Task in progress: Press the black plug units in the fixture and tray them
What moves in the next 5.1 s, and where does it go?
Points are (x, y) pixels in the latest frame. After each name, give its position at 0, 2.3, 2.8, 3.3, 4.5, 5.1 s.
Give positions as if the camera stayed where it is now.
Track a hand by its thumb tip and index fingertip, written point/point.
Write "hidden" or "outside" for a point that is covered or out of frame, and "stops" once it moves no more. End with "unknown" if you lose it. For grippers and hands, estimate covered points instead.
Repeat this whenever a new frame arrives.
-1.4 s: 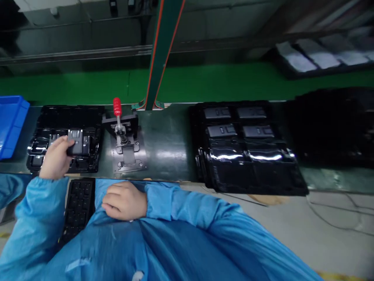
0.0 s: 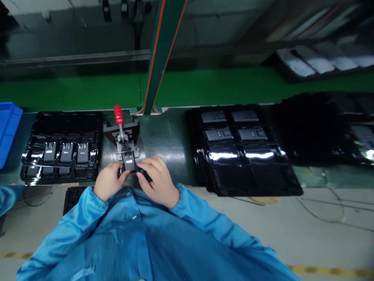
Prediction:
black plug unit: (129, 162) hidden (130, 159) (129, 159) (136, 191) (161, 187)
right hand: (140, 173)/(136, 165) (107, 176)/(108, 172) (131, 116)/(130, 114) (148, 189)/(146, 196) (140, 187)/(138, 174) (175, 186)/(172, 173)

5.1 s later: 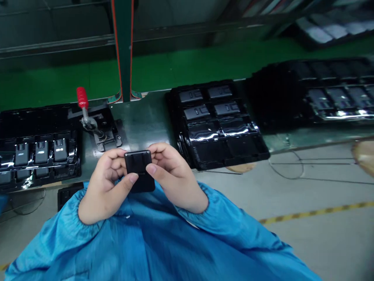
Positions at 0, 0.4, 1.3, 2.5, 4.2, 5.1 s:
black plug unit: (140, 170) (156, 175) (208, 130) (201, 132) stops
black plug unit: (22, 154) (22, 154) (22, 154) (22, 154) (19, 149) (103, 165)
left hand: (136, 173)/(126, 152) (158, 173)/(148, 157) (161, 166)/(154, 160) unknown
right hand: (147, 164)/(146, 153) (174, 171)/(170, 161) (221, 126)/(229, 129) unknown

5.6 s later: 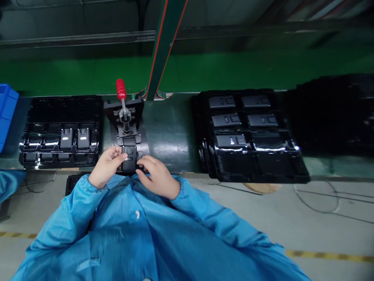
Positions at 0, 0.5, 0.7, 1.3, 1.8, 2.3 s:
black plug unit: (129, 159) (128, 156) (127, 156) (130, 153) (130, 152) (130, 148)
left hand: (128, 153)/(121, 157) (126, 151)/(120, 155) (126, 150)/(121, 153) (128, 148)/(123, 154) (127, 148)/(122, 155) (129, 146)/(122, 155)
right hand: (138, 170)/(136, 166) (136, 167)/(135, 164) (138, 163)/(135, 161) (138, 157)/(136, 152) (137, 159)/(135, 151) (136, 154)/(135, 149)

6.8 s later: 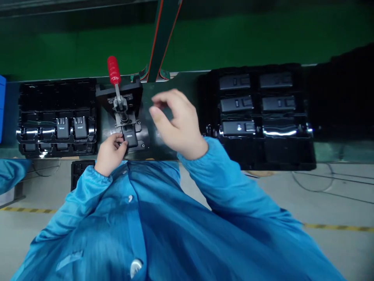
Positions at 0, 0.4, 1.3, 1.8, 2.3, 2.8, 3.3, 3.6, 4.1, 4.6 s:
black plug unit: (130, 136) (130, 136) (119, 155) (199, 136) (253, 138) (232, 163) (252, 185) (270, 177) (282, 163) (271, 167)
left hand: (127, 142)/(123, 136) (130, 135)/(125, 132) (120, 158)/(116, 155) (225, 141)/(209, 122) (268, 149)/(311, 129) (265, 166)/(246, 152) (286, 189)/(270, 173) (319, 183)/(288, 162) (350, 169)/(312, 146) (324, 170)/(289, 147)
right hand: (150, 110)/(150, 107) (157, 163)/(155, 167) (153, 186)/(153, 186) (232, 149)/(225, 131) (301, 155)/(313, 141) (277, 174)/(252, 159) (288, 196)/(275, 178) (310, 194)/(310, 171) (336, 184)/(325, 163) (310, 174)/(311, 148)

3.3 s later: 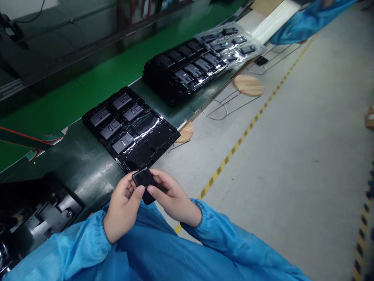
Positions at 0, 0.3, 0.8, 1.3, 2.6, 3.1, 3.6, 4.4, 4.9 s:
black plug unit: (145, 185) (145, 174) (140, 162) (143, 166) (145, 122) stops
left hand: (143, 184)/(140, 173) (142, 174)/(136, 163) (139, 161)/(133, 150) (140, 164)/(133, 153) unknown
right hand: (148, 188)/(143, 175) (150, 179)/(146, 162) (150, 167)/(145, 154) (146, 165)/(140, 147) (147, 121)/(153, 118) (126, 180)/(124, 181) (85, 233)/(92, 236) (78, 224)/(84, 226) (77, 226)/(82, 229)

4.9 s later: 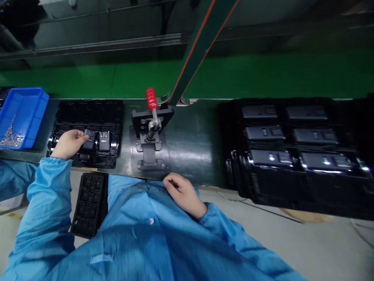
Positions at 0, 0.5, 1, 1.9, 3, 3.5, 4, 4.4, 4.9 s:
black plug unit: (89, 140) (117, 154) (151, 157) (151, 155) (157, 171) (153, 161) (151, 156) stops
red-handled press lever: (151, 98) (151, 98) (151, 98) (151, 98) (169, 127) (166, 120) (165, 113) (163, 108) (163, 112)
left hand: (90, 137)/(85, 140) (116, 151)/(110, 152) (148, 154)/(142, 157) (148, 155)/(140, 162) (120, 176)/(119, 167) unknown
right hand: (165, 180)/(165, 186) (158, 182)/(154, 178) (154, 171)/(151, 160) (155, 166)/(153, 157) (139, 128)/(152, 142) (132, 155)/(138, 160) (143, 153)/(151, 161) (147, 70)/(160, 103) (149, 79)/(159, 102)

